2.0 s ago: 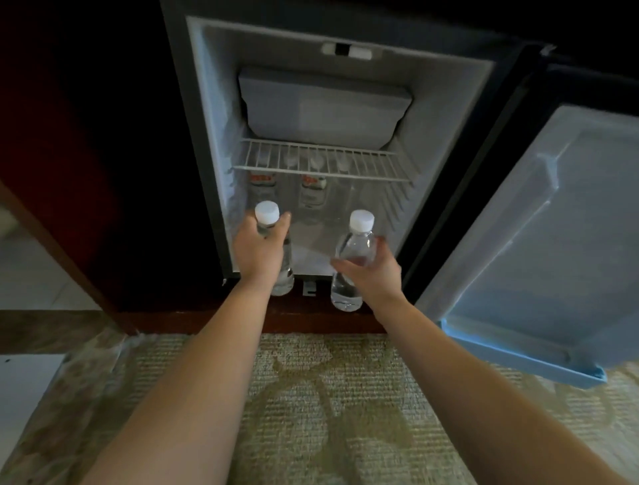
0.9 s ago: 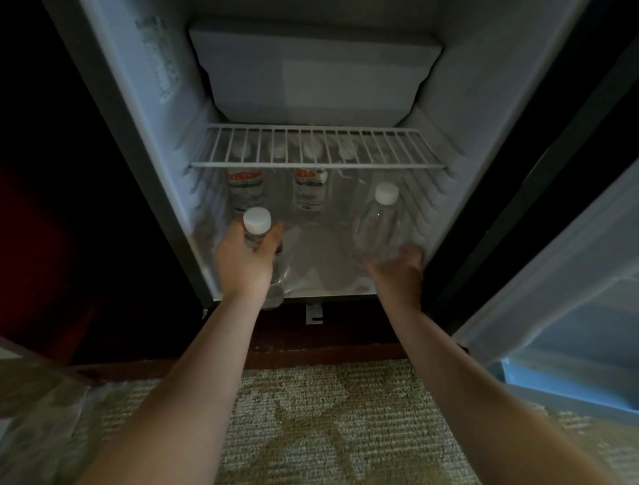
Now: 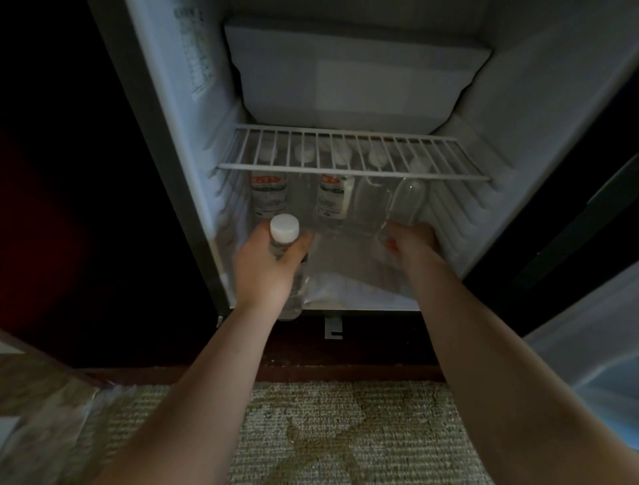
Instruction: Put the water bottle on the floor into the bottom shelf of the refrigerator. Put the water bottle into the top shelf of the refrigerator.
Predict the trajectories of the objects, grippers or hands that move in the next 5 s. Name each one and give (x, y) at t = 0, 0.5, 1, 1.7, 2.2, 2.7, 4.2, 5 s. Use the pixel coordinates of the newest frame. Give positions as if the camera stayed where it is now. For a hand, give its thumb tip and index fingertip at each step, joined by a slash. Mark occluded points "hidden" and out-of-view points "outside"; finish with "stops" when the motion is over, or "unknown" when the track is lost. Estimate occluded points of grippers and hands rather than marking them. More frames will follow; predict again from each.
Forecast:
clear water bottle with white cap: (288, 267) (287, 269) (276, 264) (284, 55) (243, 54) (244, 44) stops
left hand: (307, 230)/(290, 229) (306, 228)/(288, 220) (318, 220)/(289, 218) (74, 74)/(94, 124) (162, 82)/(125, 78) (144, 88)/(117, 78) (262, 179)/(239, 235) unknown
right hand: (377, 221)/(387, 235) (372, 236)/(373, 231) (262, 290)/(279, 249) (258, 133)/(301, 76) (229, 112)/(258, 64) (226, 79)/(251, 55) (411, 218)/(402, 232) unknown

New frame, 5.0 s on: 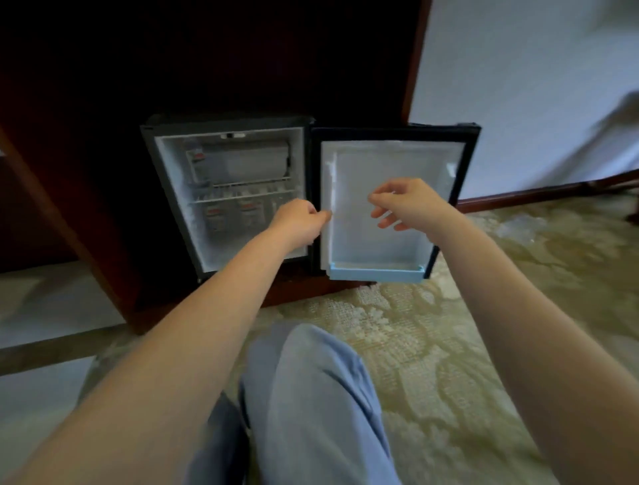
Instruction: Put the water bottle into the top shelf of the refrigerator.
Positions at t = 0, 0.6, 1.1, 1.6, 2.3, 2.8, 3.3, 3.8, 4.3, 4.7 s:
clear water bottle with white cap: hidden outside outside (624, 436) (582, 362) (549, 379) (609, 431) (622, 439) (578, 397) (487, 311)
clear water bottle with white cap: hidden outside outside outside outside outside outside outside outside (531, 349)
left hand: (331, 208)/(320, 227) (510, 357)/(489, 362) (564, 373)/(537, 354) (564, 381)/(543, 369) (567, 402)/(530, 339) (530, 412)/(512, 372) (603, 472)/(567, 406) (617, 479)/(581, 411) (575, 427)/(537, 365) (489, 336)/(470, 304)
right hand: (369, 194)/(370, 199) (530, 354)/(526, 358) outside (618, 429)/(627, 426) (576, 335)/(575, 329) (574, 350)/(566, 347) outside outside (618, 460)/outside (518, 326)/(529, 323)

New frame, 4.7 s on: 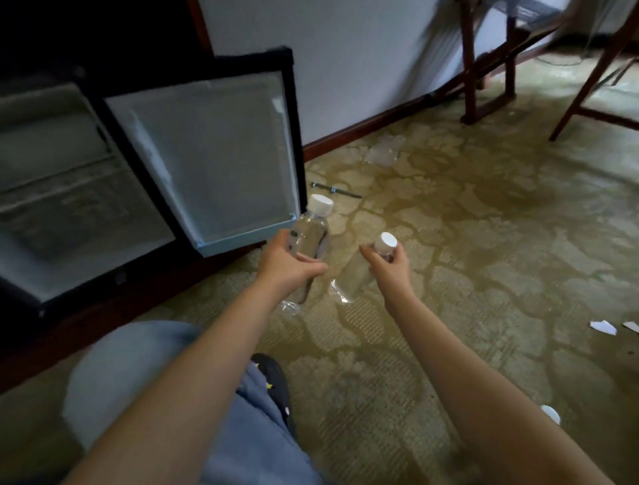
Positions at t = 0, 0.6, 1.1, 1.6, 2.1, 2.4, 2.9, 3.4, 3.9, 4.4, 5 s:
clear water bottle with white cap: (306, 250) (24, 235) outside outside outside outside outside outside outside outside (25, 151)
clear water bottle with white cap: (360, 269) (114, 218) outside outside outside outside outside stops
left hand: (330, 269)/(308, 244) (62, 229)/(18, 219) outside outside outside outside outside outside outside outside outside
right hand: (361, 248)/(372, 241) (104, 182)/(125, 172) outside outside outside outside outside/(1, 163) outside/(1, 162) (1, 235)/outside (8, 211)/(12, 202) (22, 170)/(40, 164)

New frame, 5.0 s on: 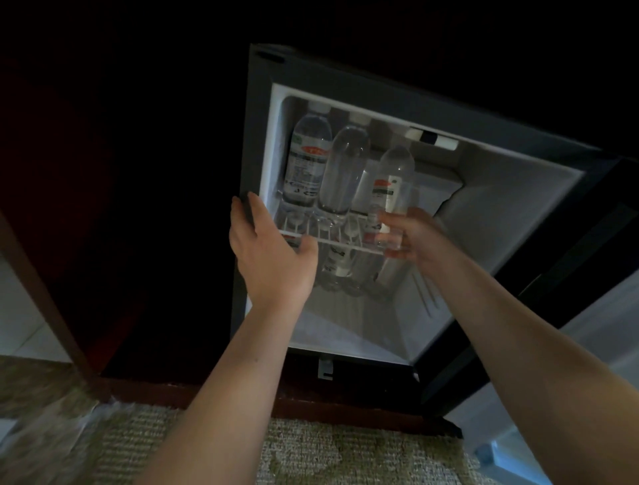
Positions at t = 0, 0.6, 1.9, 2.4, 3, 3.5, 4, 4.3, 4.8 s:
clear water bottle with white cap: (389, 194) (380, 177) (379, 176) (383, 181) stops
left hand: (304, 228)/(245, 186) (292, 236)/(244, 185) (294, 245)/(245, 194) (365, 270)/(349, 256) outside unknown
right hand: (373, 213)/(382, 212) (352, 210)/(378, 197) (355, 205)/(380, 193) (384, 246)/(384, 251) outside unknown

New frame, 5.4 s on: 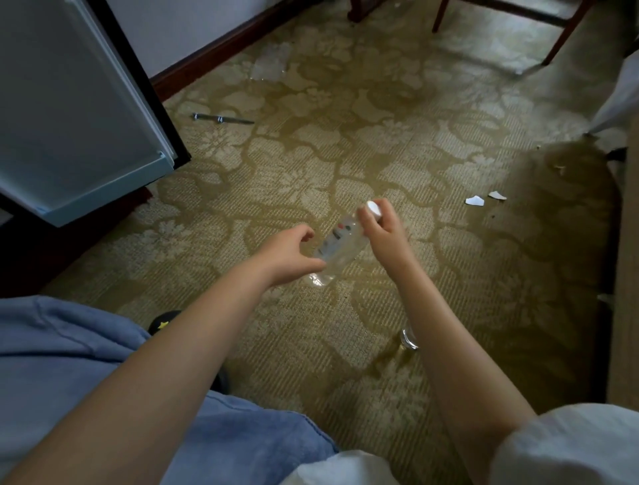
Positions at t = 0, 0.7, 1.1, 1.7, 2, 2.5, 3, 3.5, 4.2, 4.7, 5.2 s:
clear water bottle with white cap: (342, 244) (307, 278) (330, 286) (312, 282) (270, 263) outside outside outside outside outside outside
clear water bottle with white cap: (411, 337) (411, 337) (411, 337) (398, 320) (324, 279) outside outside outside outside outside outside
left hand: (329, 267)/(317, 233) (328, 298)/(315, 270) (340, 305)/(328, 277) (329, 299)/(316, 270) (304, 275)/(281, 244) (71, 159)/(9, 125) outside outside outside outside outside
right hand: (356, 209)/(357, 215) (365, 228)/(358, 231) (414, 311)/(446, 297) (384, 293)/(397, 293) (330, 250)/(336, 243) (119, 127)/(132, 111) outside outside outside outside outside

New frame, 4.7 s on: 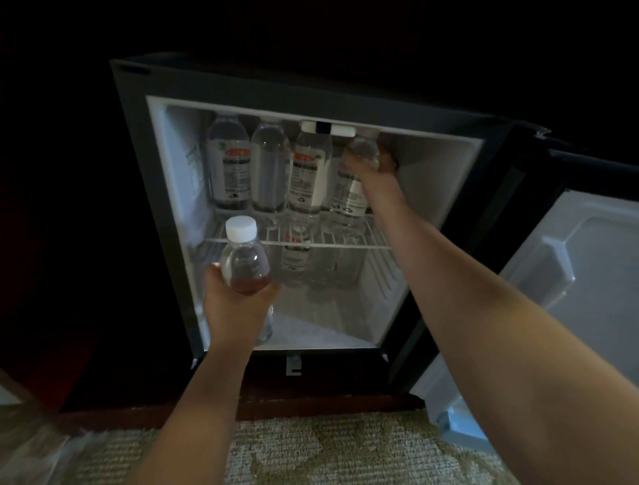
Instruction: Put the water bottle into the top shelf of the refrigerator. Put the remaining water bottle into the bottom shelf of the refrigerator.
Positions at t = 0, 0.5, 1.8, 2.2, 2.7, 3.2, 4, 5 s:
clear water bottle with white cap: (248, 277) (249, 278) (357, 226) (386, 189) (385, 181) (384, 178) (384, 178) hidden
left hand: (277, 282)/(240, 263) (279, 284)/(241, 262) (349, 244)/(306, 230) (330, 268)/(302, 234) (326, 274)/(302, 240) (328, 273)/(306, 243) (326, 276)/(303, 237) unknown
right hand: (340, 148)/(363, 148) (324, 210)/(350, 193) (328, 274)/(352, 249) (362, 219)/(385, 210) (358, 209)/(391, 200) (363, 220)/(392, 216) (363, 222)/(362, 222) unknown

